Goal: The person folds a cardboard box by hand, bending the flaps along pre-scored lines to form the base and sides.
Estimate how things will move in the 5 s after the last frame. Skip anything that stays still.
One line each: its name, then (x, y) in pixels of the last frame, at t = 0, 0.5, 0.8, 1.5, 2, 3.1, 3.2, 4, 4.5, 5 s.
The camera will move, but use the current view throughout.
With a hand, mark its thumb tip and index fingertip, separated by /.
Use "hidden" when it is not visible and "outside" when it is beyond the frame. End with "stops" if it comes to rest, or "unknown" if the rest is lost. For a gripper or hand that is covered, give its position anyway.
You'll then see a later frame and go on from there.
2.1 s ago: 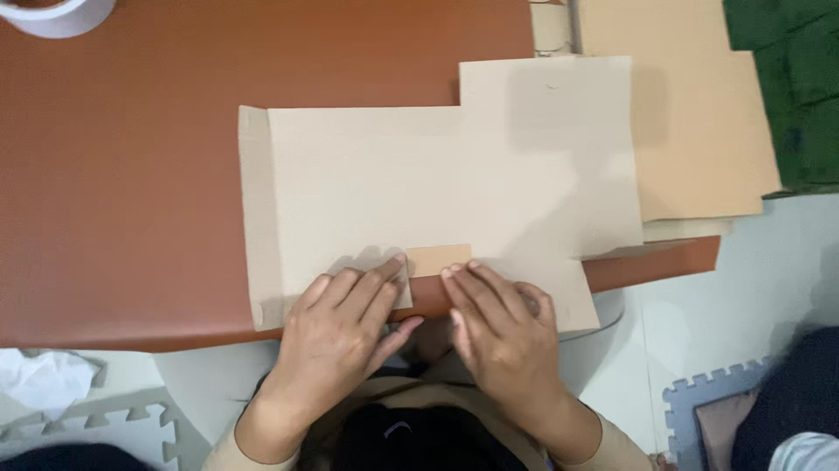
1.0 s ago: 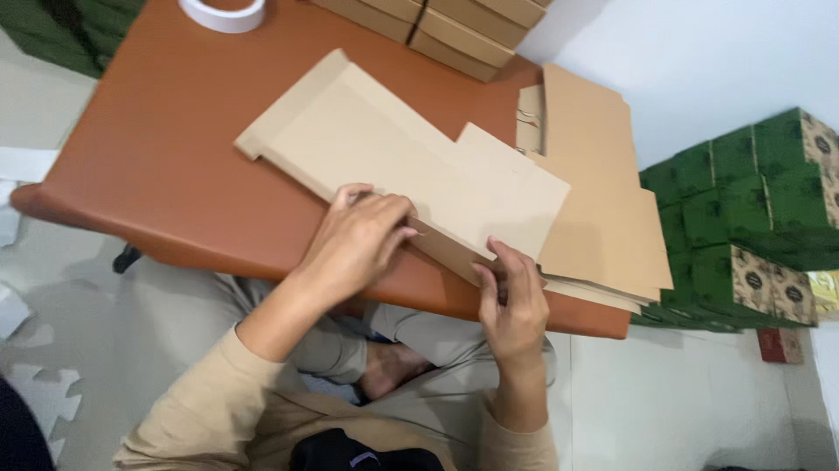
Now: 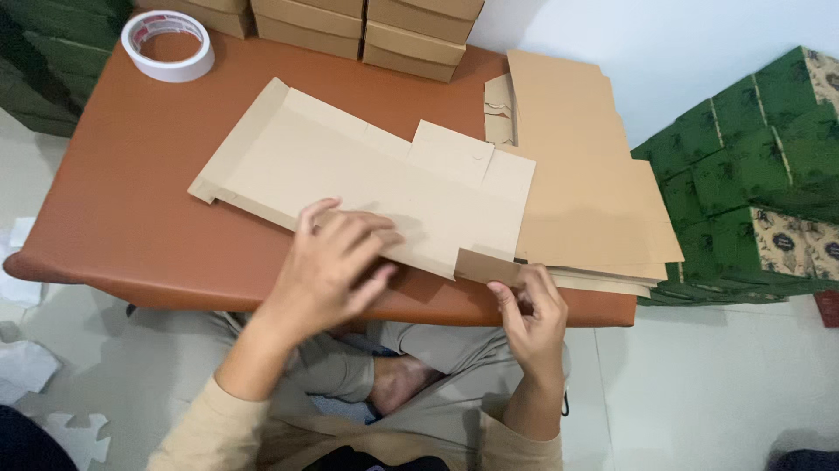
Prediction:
brown cardboard box blank: (374, 190) (369, 183) (368, 191) (370, 189) (365, 195) (340, 198) (345, 201) (340, 191) (348, 178) (319, 179)
left hand: (391, 266)/(396, 249) (430, 278)/(427, 282) (430, 286)/(433, 286) (433, 284)/(433, 295) (432, 279)/(428, 295) (428, 296)/(432, 300) (427, 292)/(433, 296) (422, 292)/(416, 292) (412, 284)/(407, 285) (268, 278)/(284, 263)
right hand: (491, 281)/(507, 299) (463, 267)/(456, 267) (450, 268)/(445, 269) (450, 273)/(442, 278) (446, 272)/(436, 276) (451, 275)/(441, 281) (449, 277)/(446, 284) (434, 272)/(433, 272) (507, 196)/(526, 155) (435, 286)/(422, 280)

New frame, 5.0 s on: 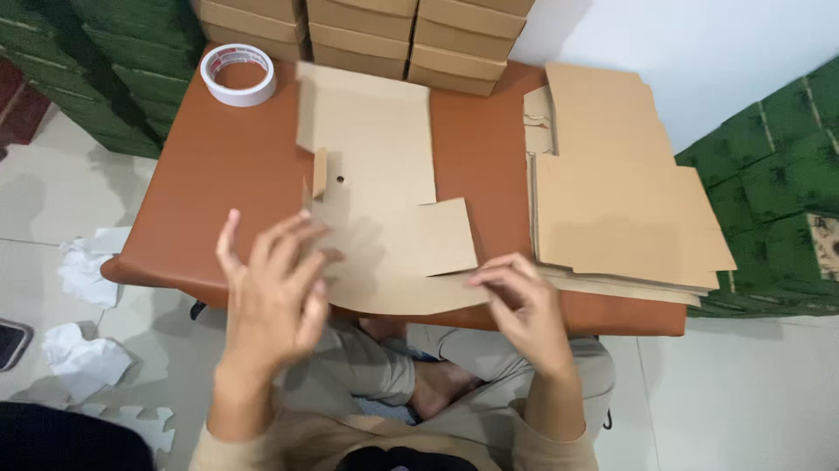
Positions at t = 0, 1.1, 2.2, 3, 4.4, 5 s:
brown cardboard box blank: (374, 190) (410, 195) (402, 219) (400, 217) (368, 202) (369, 203)
left hand: (334, 279)/(346, 267) (385, 275)/(382, 279) (332, 272)/(327, 277) (324, 267)/(322, 275) (310, 273)/(328, 263) (300, 276)/(328, 267)
right hand: (481, 290)/(469, 284) (409, 292)/(398, 294) (338, 305)/(340, 317) (333, 293)/(338, 306) (332, 295)/(330, 296) (332, 297)/(330, 298)

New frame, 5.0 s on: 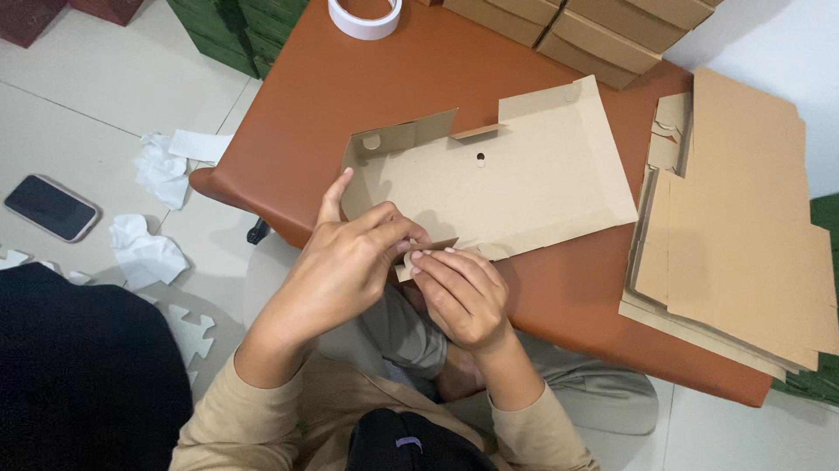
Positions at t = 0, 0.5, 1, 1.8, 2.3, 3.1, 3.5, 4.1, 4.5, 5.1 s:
brown cardboard box blank: (485, 183) (484, 178) (486, 178) (506, 182) (519, 176) (518, 202) (499, 177) (480, 167) (499, 189) (482, 174)
left hand: (390, 241)/(421, 239) (406, 239)/(413, 243) (404, 237)/(402, 248) (417, 256)/(400, 268) (406, 258)/(403, 256) (446, 260)/(451, 272) (468, 252)/(475, 251) (444, 249)/(471, 208) (458, 209)/(450, 160) (456, 122)/(461, 111)
right hand: (422, 273)/(417, 272) (418, 272)/(415, 274) (417, 269)/(417, 274) (429, 248)/(421, 235) (437, 234)/(422, 222) (517, 254)/(516, 251) (490, 223)/(489, 229) (471, 237)/(474, 240) (487, 236)/(487, 241) (530, 226)/(524, 213)

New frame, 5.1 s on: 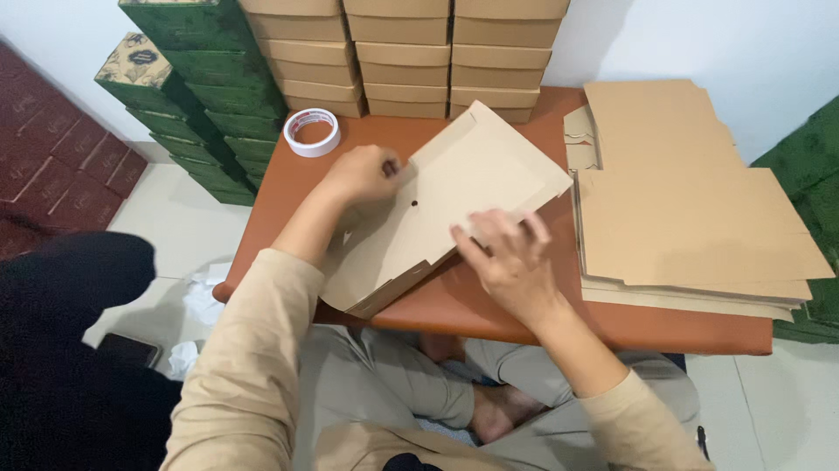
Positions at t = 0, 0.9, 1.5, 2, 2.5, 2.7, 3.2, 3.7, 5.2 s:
brown cardboard box blank: (426, 216) (433, 193) (437, 195) (445, 202) (437, 193) (427, 194) (430, 209) (482, 211) (405, 249)
left hand: (398, 185)/(401, 176) (399, 177)/(398, 170) (431, 281)/(424, 238) (420, 286)/(425, 283) (421, 279)/(426, 272) (428, 278)/(433, 273) (457, 263)/(463, 257) (464, 274)/(467, 273) (430, 288)/(429, 286)
right hand: (472, 243)/(459, 234) (451, 237)/(462, 220) (449, 224)/(463, 220) (495, 208)/(535, 196) (467, 239)/(552, 194) (475, 254)/(529, 211) (482, 257)/(499, 227) (507, 260)/(505, 242) (462, 283)/(459, 289)

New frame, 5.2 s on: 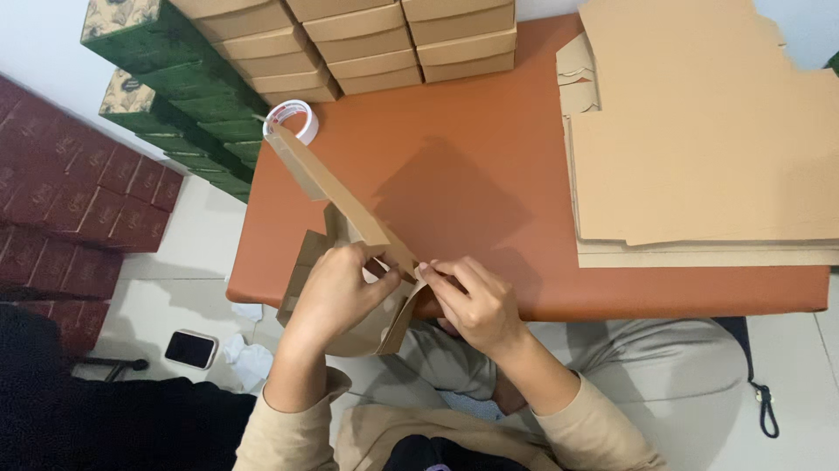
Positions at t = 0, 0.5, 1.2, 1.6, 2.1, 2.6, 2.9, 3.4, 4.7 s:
brown cardboard box blank: (367, 242) (370, 235) (373, 229) (370, 227) (369, 226) (372, 226) (370, 224) (371, 230) (377, 225)
left hand: (400, 278)/(402, 275) (400, 264)/(403, 268) (401, 259)/(404, 264) (403, 259)/(403, 265) (406, 259)/(407, 265) (413, 250)/(418, 256) (408, 265)/(415, 265) (406, 260)/(415, 270) (415, 268)/(422, 276)
right hand: (429, 270)/(427, 276) (432, 269)/(435, 285) (425, 275)/(425, 281) (427, 276)/(416, 274) (427, 272)/(416, 272) (425, 273)/(418, 271) (423, 273)/(418, 276) (429, 265)/(424, 271) (419, 283)/(401, 271)

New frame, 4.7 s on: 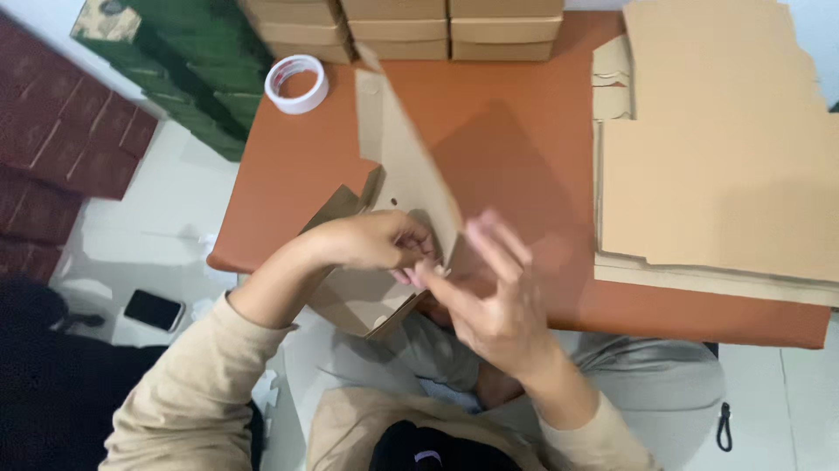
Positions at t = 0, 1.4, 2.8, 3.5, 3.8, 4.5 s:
brown cardboard box blank: (393, 213) (388, 223) (388, 196) (431, 211) (433, 209) (425, 206)
left hand: (425, 263)/(429, 272) (417, 272)/(420, 281) (352, 260)/(361, 262) (366, 259)/(366, 258) (374, 262)/(376, 269) (362, 263)/(376, 270)
right hand: (438, 283)/(421, 268) (443, 286)/(430, 278) (372, 211)/(374, 206) (386, 251)/(382, 244) stops

